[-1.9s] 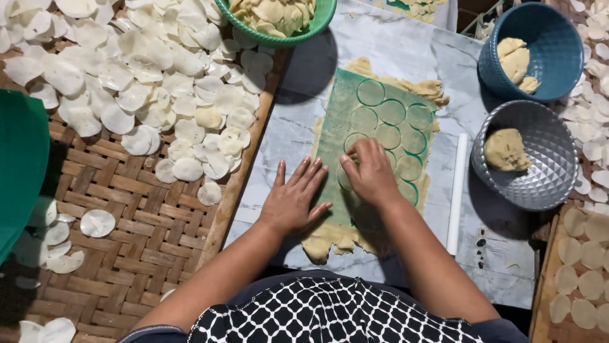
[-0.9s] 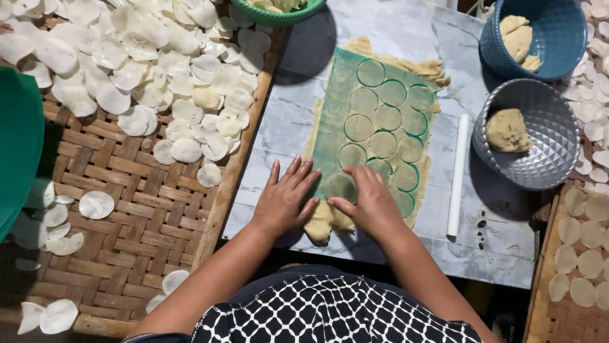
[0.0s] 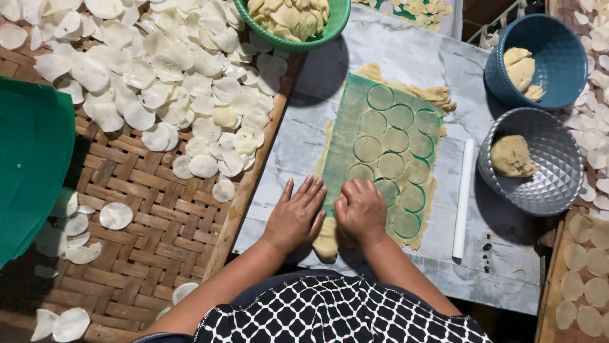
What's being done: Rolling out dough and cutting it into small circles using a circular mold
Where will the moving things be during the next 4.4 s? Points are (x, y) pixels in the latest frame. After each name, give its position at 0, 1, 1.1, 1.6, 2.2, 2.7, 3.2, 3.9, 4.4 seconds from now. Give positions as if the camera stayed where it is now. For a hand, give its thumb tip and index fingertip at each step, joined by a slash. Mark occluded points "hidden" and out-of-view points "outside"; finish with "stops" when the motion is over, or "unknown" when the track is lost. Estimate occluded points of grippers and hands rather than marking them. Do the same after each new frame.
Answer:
clear plastic cup cutter: hidden (348, 160) (345, 157) (336, 155) (330, 154) (337, 154) (335, 186) (327, 185) hidden
left hand: (326, 212)/(327, 187) (326, 212)/(328, 187) (326, 211)/(327, 186) (325, 210)/(326, 185) (325, 210)/(327, 184) (322, 208)/(324, 184) (316, 202)/(319, 190) (313, 206)/(305, 177) (312, 210)/(296, 172)
right hand: (340, 198)/(346, 199) (344, 175)/(354, 142) (342, 172)/(351, 139) (324, 141)/(337, 132) (333, 142)/(337, 144) (326, 161)/(336, 136) (333, 202)/(339, 169) (313, 189)/(322, 162) (318, 178)/(323, 179)

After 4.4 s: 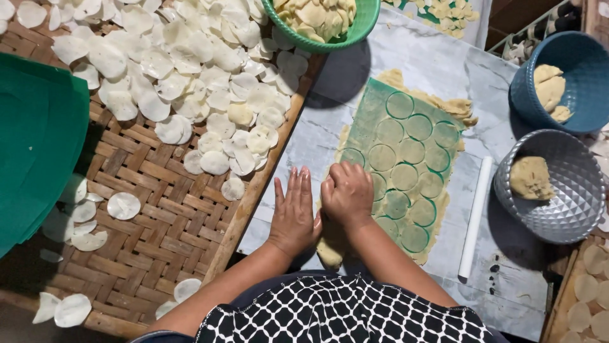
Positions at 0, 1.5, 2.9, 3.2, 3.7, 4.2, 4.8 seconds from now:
clear plastic cup cutter: hidden (362, 135) (363, 138) (388, 100) (374, 110) stops
right hand: (328, 180)/(333, 182) (353, 148)/(359, 116) (364, 147)/(365, 120) (389, 108)/(400, 81) (364, 124)/(382, 91) (374, 92)/(375, 92) (391, 83)/(380, 93)

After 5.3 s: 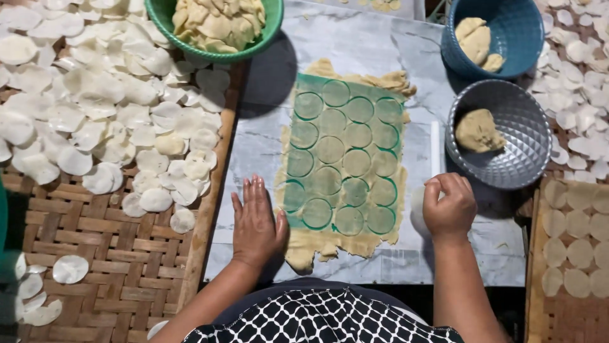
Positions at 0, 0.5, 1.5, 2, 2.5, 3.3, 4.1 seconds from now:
clear plastic cup cutter: (423, 206) (465, 198) stops
ragged dough trimmings: (326, 246) (326, 246) (366, 242) (371, 240) (369, 244) (330, 241) (288, 224)
left hand: (283, 213)/(260, 180) (281, 214)/(263, 181) (339, 256)/(354, 238) (346, 259)/(359, 240) (359, 259)/(370, 236) (325, 270)/(330, 232) (288, 230)/(287, 220)
right hand: (435, 181)/(428, 188) (410, 197)/(407, 179) (399, 251)/(403, 245) (372, 255)/(390, 240) (364, 251)/(373, 245) (334, 247)/(333, 243) (336, 249)/(334, 248)

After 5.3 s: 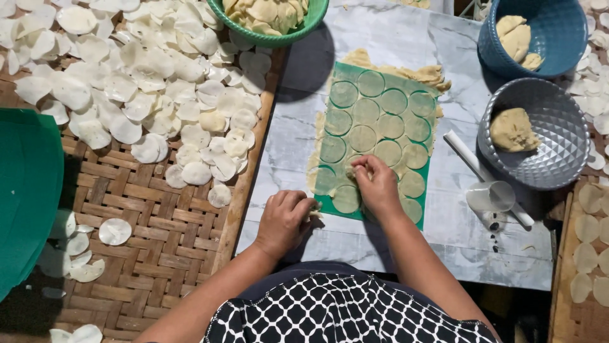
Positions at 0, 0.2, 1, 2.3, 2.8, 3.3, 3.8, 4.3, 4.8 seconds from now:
ragged dough trimmings: (313, 212) (313, 213) (308, 206) (296, 174) (328, 224) (326, 222) (325, 225) (345, 227) (466, 209)
left hand: (313, 218)/(316, 201) (312, 219)/(316, 202) (308, 212)/(311, 190) (304, 177)/(303, 171) (328, 230)/(330, 218) (321, 225)/(329, 202) (321, 217)/(327, 189) (324, 214)/(333, 195) (331, 211)/(331, 183)
right hand: (357, 171)/(353, 168) (339, 183)/(342, 174) (357, 163)/(351, 163) (375, 203)/(383, 186) (376, 187)/(372, 178) (338, 187)/(342, 182) (335, 200)/(341, 197) (322, 238)/(333, 211) (434, 219)/(459, 197)

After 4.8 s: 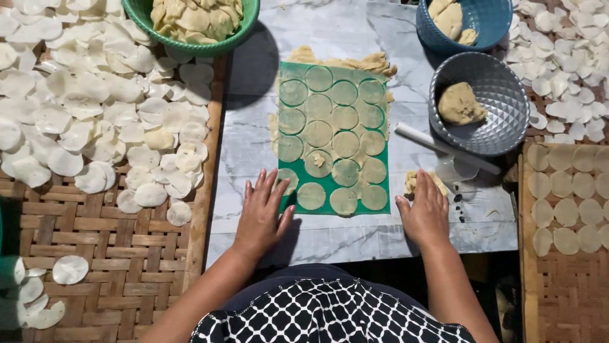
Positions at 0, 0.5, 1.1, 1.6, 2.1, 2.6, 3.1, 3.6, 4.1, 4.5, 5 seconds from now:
thick wrinkled dough trimmings: (357, 64) (357, 64) (357, 64) (357, 64) (357, 64) (357, 64) (357, 64) (357, 64) (363, 65) (352, 65) (337, 51)
right hand: (399, 198)/(419, 173) (358, 195)/(363, 185) (355, 191)/(363, 187) (358, 163)/(365, 160) (360, 131)/(367, 134) (399, 127)/(401, 116) (384, 131)/(386, 127) (391, 98)/(391, 96) (380, 74)/(389, 74) (363, 71)/(358, 68) (340, 64)/(347, 56)

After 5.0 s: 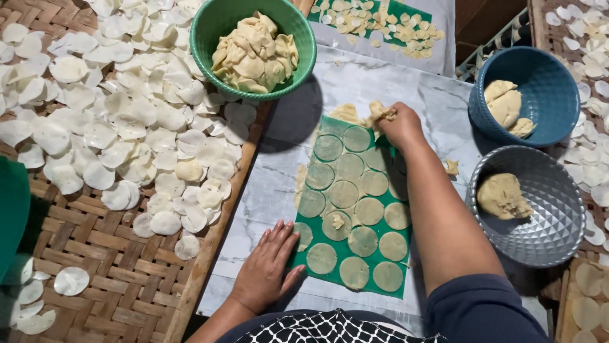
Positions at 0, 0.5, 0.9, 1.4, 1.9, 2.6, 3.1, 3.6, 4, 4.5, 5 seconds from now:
thick wrinkled dough trimmings: (379, 113) (345, 115) (335, 97) (327, 120) (290, 139) (278, 171) (268, 213) (261, 218) hidden hidden hidden
left hand: (304, 266)/(295, 231) (307, 267)/(299, 232) (307, 267)/(297, 232) (306, 267)/(297, 232) (303, 270)/(294, 234) (300, 273)/(294, 239) (285, 262)/(270, 226) (278, 226)/(278, 207) (305, 184)/(302, 171) (300, 188)/(302, 182) (290, 198)/(284, 196)
right hand: (380, 124)/(388, 118) (351, 122)/(363, 113) (340, 108)/(336, 106) (343, 117)/(343, 118) (297, 150)/(292, 133) (295, 179)/(302, 152) (289, 223)/(283, 192) (287, 273)/(284, 248) (319, 275)/(309, 263) (337, 276)/(328, 266) (337, 279)/(328, 268)

